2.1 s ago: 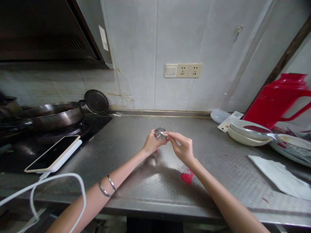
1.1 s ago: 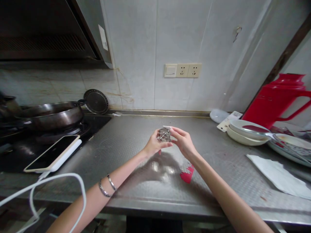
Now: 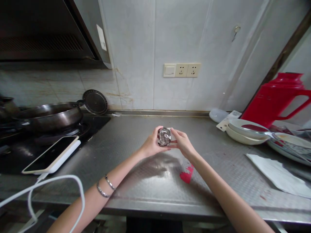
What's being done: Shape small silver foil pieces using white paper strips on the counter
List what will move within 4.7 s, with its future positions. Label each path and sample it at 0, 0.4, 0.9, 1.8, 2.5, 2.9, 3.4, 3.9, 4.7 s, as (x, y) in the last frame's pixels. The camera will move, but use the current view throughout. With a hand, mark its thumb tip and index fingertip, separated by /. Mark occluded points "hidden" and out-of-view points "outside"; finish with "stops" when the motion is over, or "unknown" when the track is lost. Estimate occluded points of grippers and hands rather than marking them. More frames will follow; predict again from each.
small white paper strip: (170, 129) (171, 126) (163, 132) (161, 133) (164, 132) (166, 131) (162, 132) (163, 134) (160, 137)
left hand: (171, 150)/(164, 128) (171, 153)/(165, 130) (170, 148)/(161, 130) (169, 148)/(163, 130) (168, 144)/(159, 128) (171, 145)/(162, 130) (171, 146)/(163, 134) (168, 143)/(161, 135) (164, 140)/(159, 133)
right hand: (170, 129)/(166, 132) (173, 129)/(168, 128) (166, 137)/(160, 133) (165, 139)/(158, 136) (167, 135)/(163, 136) (169, 134)/(164, 134) (166, 137)/(161, 136) (166, 141)/(161, 142) (162, 146)/(156, 145)

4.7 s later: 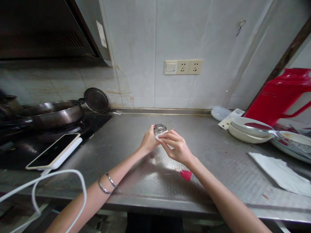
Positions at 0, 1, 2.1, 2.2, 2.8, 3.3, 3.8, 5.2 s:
small shiny silver foil piece: (160, 130) (160, 129) (163, 134) (163, 134) (166, 138) (163, 135) (166, 138) (164, 133)
small white paper strip: (161, 135) (167, 132) (169, 128) (169, 129) (168, 127) (162, 130) (164, 129) (166, 128)
left hand: (165, 138)/(159, 130) (169, 137)/(161, 126) (167, 152)/(161, 120) (168, 151)/(163, 123) (170, 152)/(165, 129) (170, 146)/(161, 128) (171, 150)/(165, 130) (173, 144)/(163, 128)
right hand: (162, 143)/(156, 143) (173, 132)/(169, 135) (162, 139)/(162, 129) (161, 140)/(162, 130) (170, 130)/(166, 130) (168, 135)/(161, 131) (169, 131)/(164, 130) (173, 134)/(164, 129)

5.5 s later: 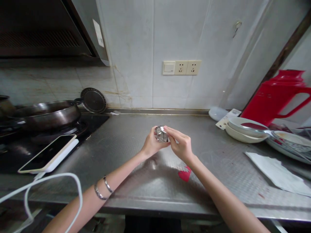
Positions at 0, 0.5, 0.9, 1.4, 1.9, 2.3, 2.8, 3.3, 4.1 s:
small white paper strip: (163, 129) (163, 128) (161, 131) (159, 135) (166, 127) (166, 126) (167, 129) (170, 126) (164, 130)
left hand: (171, 144)/(162, 129) (170, 144)/(162, 130) (170, 144)/(165, 131) (165, 139)/(159, 130) (171, 144)/(163, 129) (170, 141)/(164, 127) (166, 153)/(165, 123) (169, 151)/(164, 128) (168, 146)/(160, 127)
right hand: (169, 135)/(162, 130) (171, 134)/(163, 129) (168, 138)/(158, 133) (165, 141)/(156, 139) (170, 128)/(166, 126) (162, 138)/(162, 125) (164, 133)/(161, 130) (172, 127)/(170, 128) (169, 132)/(164, 131)

